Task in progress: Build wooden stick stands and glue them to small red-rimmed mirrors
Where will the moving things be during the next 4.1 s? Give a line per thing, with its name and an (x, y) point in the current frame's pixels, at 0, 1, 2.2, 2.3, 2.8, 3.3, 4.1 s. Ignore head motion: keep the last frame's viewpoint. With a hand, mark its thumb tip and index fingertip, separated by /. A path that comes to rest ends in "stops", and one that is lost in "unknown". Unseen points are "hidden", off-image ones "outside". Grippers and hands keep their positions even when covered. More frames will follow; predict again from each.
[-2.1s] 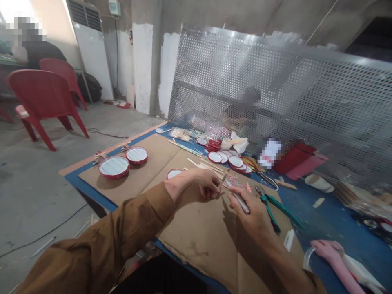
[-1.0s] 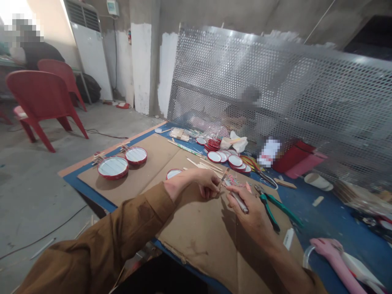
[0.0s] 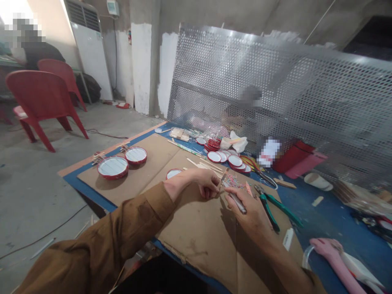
right hand: (227, 197)/(223, 192) (228, 196)/(224, 191) (227, 196)/(224, 191) (227, 196)/(224, 191) (227, 196)/(223, 192) (228, 196)/(224, 191) (236, 193)/(231, 189)

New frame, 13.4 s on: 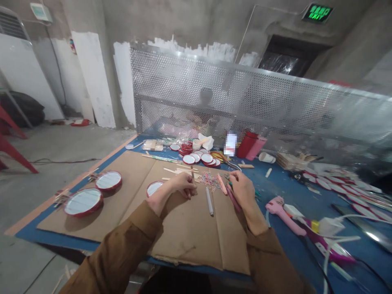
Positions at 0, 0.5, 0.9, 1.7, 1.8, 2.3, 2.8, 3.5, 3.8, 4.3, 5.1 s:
pink utility knife: (222, 184) (219, 182) (217, 168) (204, 186) (204, 186) (202, 185) (204, 185) stops
right hand: (231, 176)/(228, 177) (218, 177)/(223, 187) (223, 172)/(223, 171) (206, 181)/(205, 182) stops

